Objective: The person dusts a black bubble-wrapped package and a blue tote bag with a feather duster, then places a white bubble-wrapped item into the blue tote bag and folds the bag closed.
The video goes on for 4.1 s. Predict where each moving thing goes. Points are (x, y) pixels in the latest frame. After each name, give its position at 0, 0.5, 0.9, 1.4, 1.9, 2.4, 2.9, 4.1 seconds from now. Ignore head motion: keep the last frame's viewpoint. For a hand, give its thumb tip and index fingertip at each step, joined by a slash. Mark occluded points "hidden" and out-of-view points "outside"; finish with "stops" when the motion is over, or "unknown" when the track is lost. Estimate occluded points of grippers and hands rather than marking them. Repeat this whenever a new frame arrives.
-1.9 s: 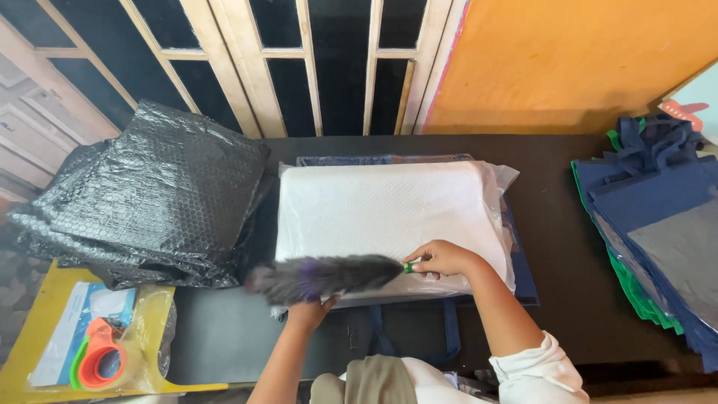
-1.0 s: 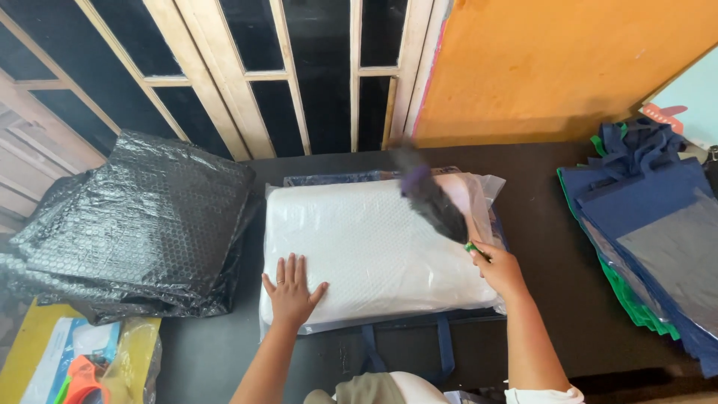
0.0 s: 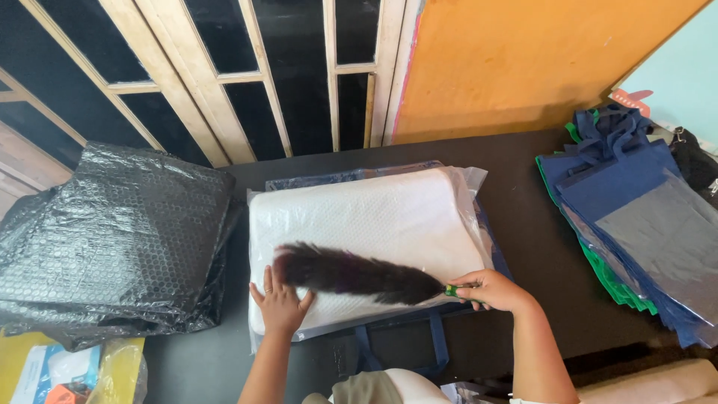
dark feather duster with green handle: (372, 277) (422, 210) (460, 231) (415, 267) (424, 230) (517, 222) (529, 254) (532, 254)
white pillow in clear plastic wrap: (365, 247) (365, 247) (365, 247) (365, 247) (365, 247) (365, 247) (369, 247) (380, 269)
left hand: (316, 288)/(288, 266) (314, 288)/(290, 263) (314, 288)/(289, 263) (314, 288)/(289, 263) (314, 288)/(289, 263) (311, 289)/(287, 265) (273, 311)/(259, 314) (309, 324)/(280, 291)
right hand: (458, 290)/(447, 281) (491, 275)/(483, 262) (512, 285)/(506, 278) (495, 304)/(484, 294) (493, 294)/(484, 279) (531, 281)/(528, 276) (488, 282)/(493, 269) (529, 305)/(550, 299)

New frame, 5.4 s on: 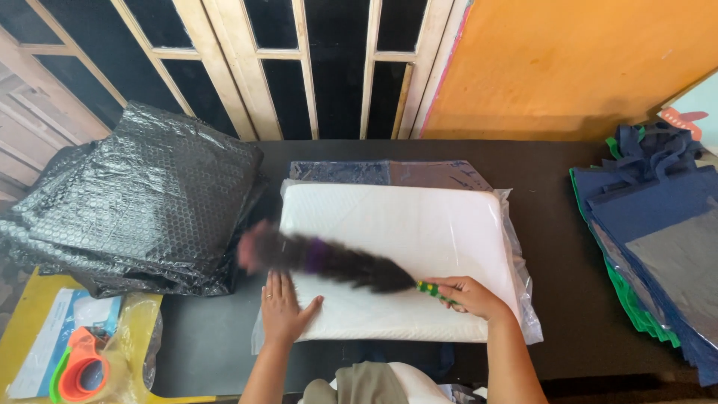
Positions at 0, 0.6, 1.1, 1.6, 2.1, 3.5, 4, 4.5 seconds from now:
dark feather duster with green handle: (346, 266) (348, 240) (413, 201) (476, 219) (430, 245) (554, 252) (501, 270) (471, 285)
right hand: (438, 287)/(426, 279) (437, 286)/(429, 273) (468, 270)/(462, 256) (503, 279)/(501, 264) (500, 296)/(490, 283) (574, 330)/(571, 313) (551, 334)/(543, 321) (539, 329)/(528, 316)

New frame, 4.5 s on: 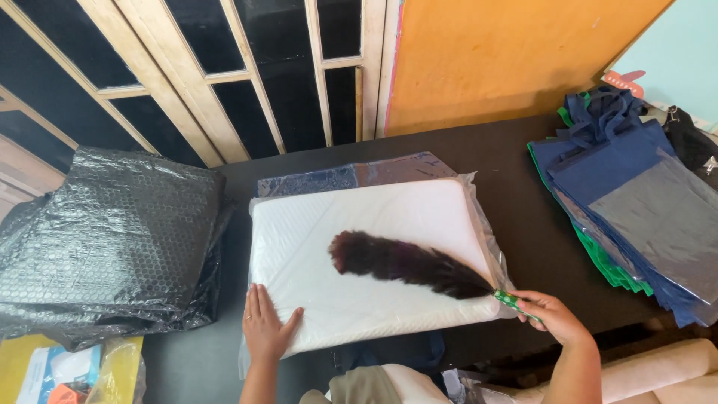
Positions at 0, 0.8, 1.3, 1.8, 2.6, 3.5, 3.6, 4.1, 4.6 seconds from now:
dark feather duster with green handle: (426, 268) (555, 225) stops
white pillow in clear plastic wrap: (368, 261) (372, 263) (383, 268) (368, 249) (402, 260) (494, 264) (493, 260) (501, 261) (511, 255)
blue tote bag with clear window: (355, 175) (355, 175) (355, 175) (355, 175) (355, 175) (378, 235) (380, 227) (378, 213) (316, 206)
left hand: (300, 309)/(259, 285) (252, 298)/(246, 299) (163, 317)/(205, 290) (280, 284)/(255, 275) (336, 351)/(323, 331) (386, 337)/(403, 299) (393, 333)/(408, 296) (403, 316)/(413, 282) (380, 233)/(374, 212)
right hand: (520, 301)/(509, 290) (503, 283)/(500, 283) (603, 283)/(570, 257) (445, 281)/(460, 247) (341, 335)/(346, 308) (524, 339)/(524, 346) (498, 316)/(503, 319) (447, 255)/(453, 271) (470, 266)/(484, 283)

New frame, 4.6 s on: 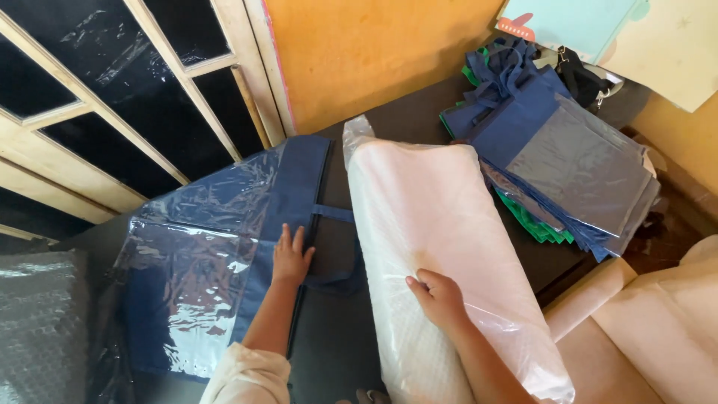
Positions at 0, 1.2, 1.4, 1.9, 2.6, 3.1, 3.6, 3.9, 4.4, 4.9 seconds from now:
white pillow in clear plastic wrap: (445, 264) (383, 291) (375, 293) (374, 293) (353, 287) (347, 284) (336, 263) (333, 253) stops
blue tote bag with clear window: (224, 258) (181, 309) (168, 325) (139, 387) (153, 388) (170, 381) outside outside (210, 334) (250, 292)
left hand: (315, 252)/(302, 231) (227, 242)/(229, 247) (217, 252)/(209, 259) (275, 302)/(239, 294) (296, 376)/(273, 369) (296, 380)/(290, 376) (299, 395)/outside (299, 383)/(293, 399) (295, 377)/(281, 380) (274, 369)/(254, 361)
right hand: (408, 281)/(426, 296) (330, 331)/(345, 342) (322, 334)/(337, 344) (311, 322)/(324, 334) outside outside (299, 363)/(286, 362) (277, 340)/(271, 330) (326, 314)/(321, 310) (392, 260)/(401, 258)

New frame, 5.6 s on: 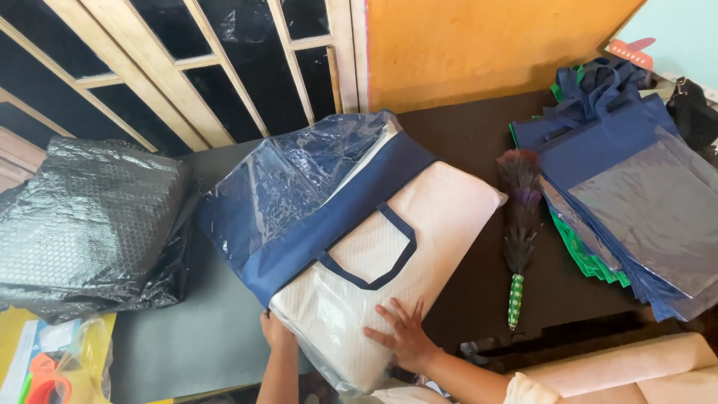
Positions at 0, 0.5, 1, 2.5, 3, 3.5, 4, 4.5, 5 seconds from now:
white pillow in clear plastic wrap: (370, 252) (354, 235) (343, 238) (353, 278) (366, 292) (362, 288) (352, 252) (350, 255) (353, 249)
blue tote bag with clear window: (309, 202) (303, 198) (302, 196) (344, 216) (359, 228) (357, 227) (348, 207) stops
left hand: (275, 305)/(268, 307) (291, 316)/(286, 321) (263, 320)/(260, 313) unknown
right hand: (395, 345)/(362, 330) (353, 307)/(348, 278) (314, 361)/(326, 344) (471, 253)/(473, 241) (490, 285)/(489, 274) (493, 290)/(493, 288) (483, 242)/(480, 251) (459, 309)/(470, 266) (465, 266)/(479, 261)

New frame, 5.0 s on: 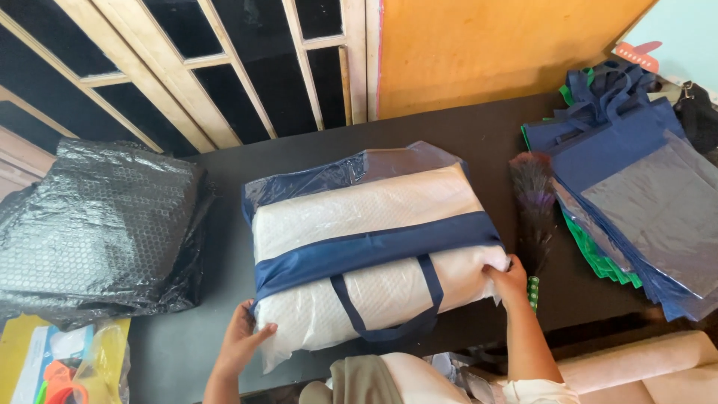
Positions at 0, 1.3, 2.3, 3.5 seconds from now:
white pillow in clear plastic wrap: (374, 252) (367, 216) (371, 212) (364, 221)
left hand: (274, 322)/(260, 305) (267, 300)/(269, 301) (257, 304)/(255, 289) (263, 329)/(250, 293)
right hand: (484, 268)/(497, 263) (469, 256)/(478, 260) (485, 254)/(487, 260) (483, 288)/(493, 255)

